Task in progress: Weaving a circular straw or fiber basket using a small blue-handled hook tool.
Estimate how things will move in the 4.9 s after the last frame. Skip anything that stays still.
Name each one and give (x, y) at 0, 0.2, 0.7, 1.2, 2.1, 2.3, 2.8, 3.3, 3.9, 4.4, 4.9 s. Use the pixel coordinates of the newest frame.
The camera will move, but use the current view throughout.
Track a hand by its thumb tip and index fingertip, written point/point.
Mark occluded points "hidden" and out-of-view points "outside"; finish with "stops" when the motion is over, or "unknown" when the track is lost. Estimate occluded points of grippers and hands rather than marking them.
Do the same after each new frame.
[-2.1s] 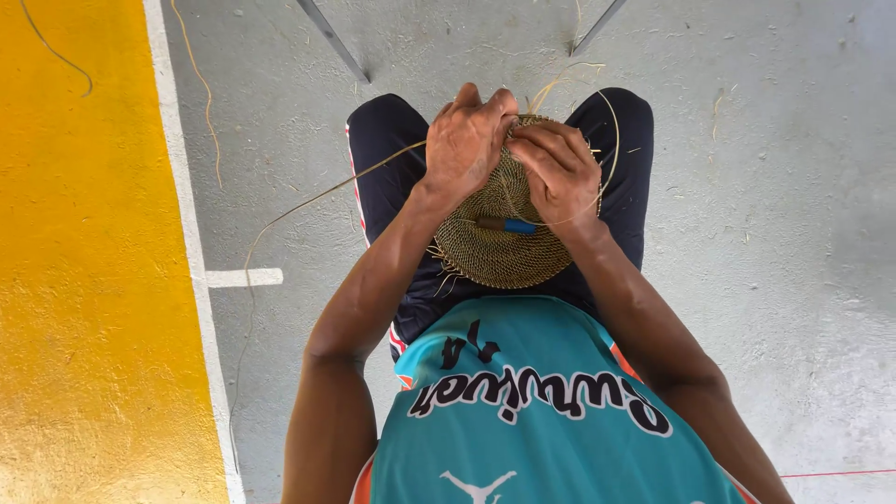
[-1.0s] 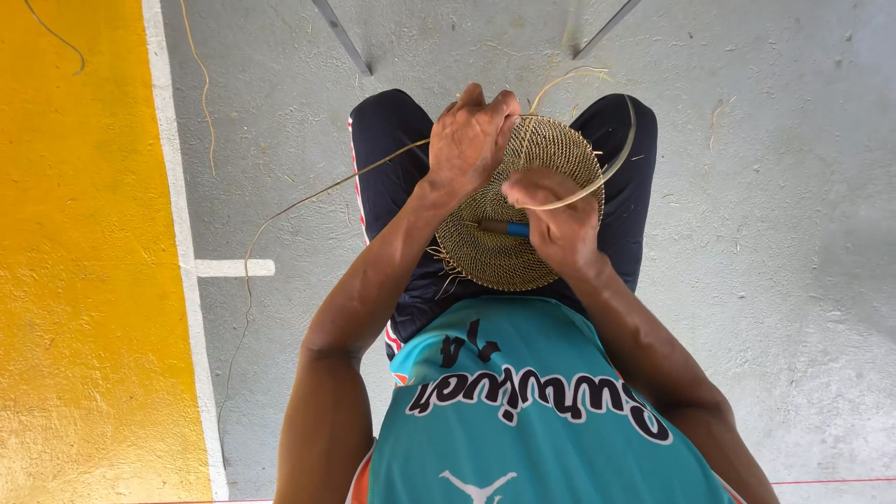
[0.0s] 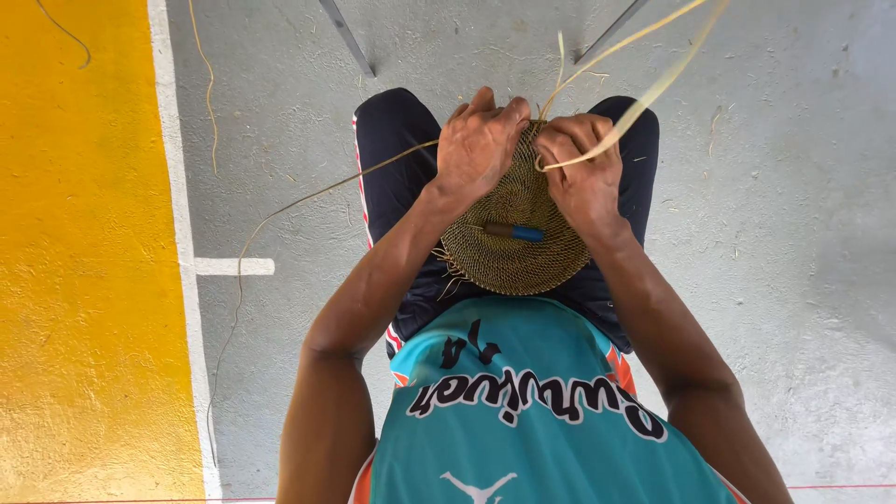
pale straw weaving strand: (616, 133) (572, 100) (590, 47) (585, 56) (562, 171) (597, 144) (596, 186) (591, 106) (596, 108) (599, 99) (582, 128)
left hand: (526, 122)/(517, 120) (523, 122)/(517, 119) (524, 126)/(526, 114) (524, 126)/(548, 111) (519, 129)/(524, 114) (525, 124)/(524, 112) (525, 126)/(524, 109) (528, 132)/(540, 113) (521, 133)/(538, 115) (522, 135)/(542, 118) (511, 123)/(527, 100)
right hand: (540, 148)/(543, 138) (540, 163)/(540, 161) (595, 93)/(592, 91) (562, 130)/(566, 124) (558, 87)/(557, 76) (552, 94)/(557, 89) (544, 109)/(547, 106) (754, 35)/(745, 26) (557, 98)/(563, 97) (576, 83)/(572, 95) (568, 69)/(571, 73)

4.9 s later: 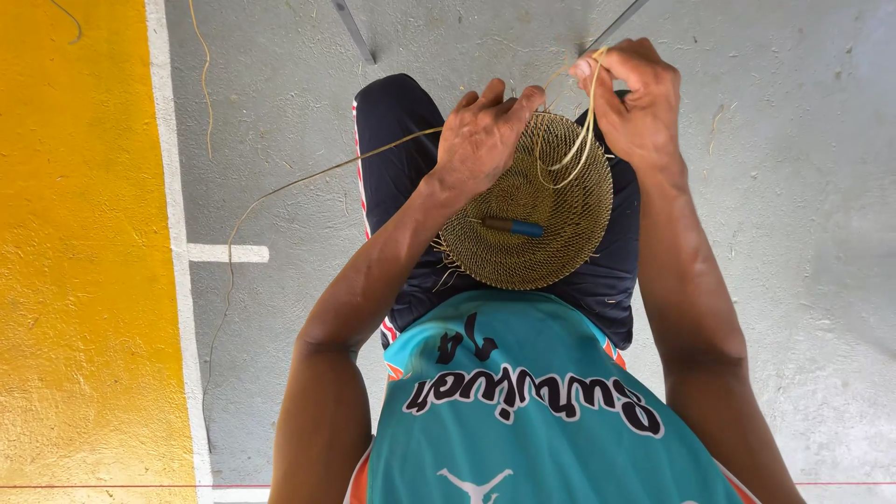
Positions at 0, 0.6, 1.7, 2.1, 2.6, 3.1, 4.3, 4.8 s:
pale straw weaving strand: (589, 123) (613, 175) (579, 106) (568, 99) (584, 156) (520, 174) (644, 101) (650, 116)
right hand: (579, 62)/(581, 66) (540, 175)/(558, 159) (577, 103)/(578, 95) (530, 155)/(529, 148) (514, 171)/(524, 148) (486, 228)/(487, 225) (582, 55)/(582, 68) (562, 92)/(544, 91)

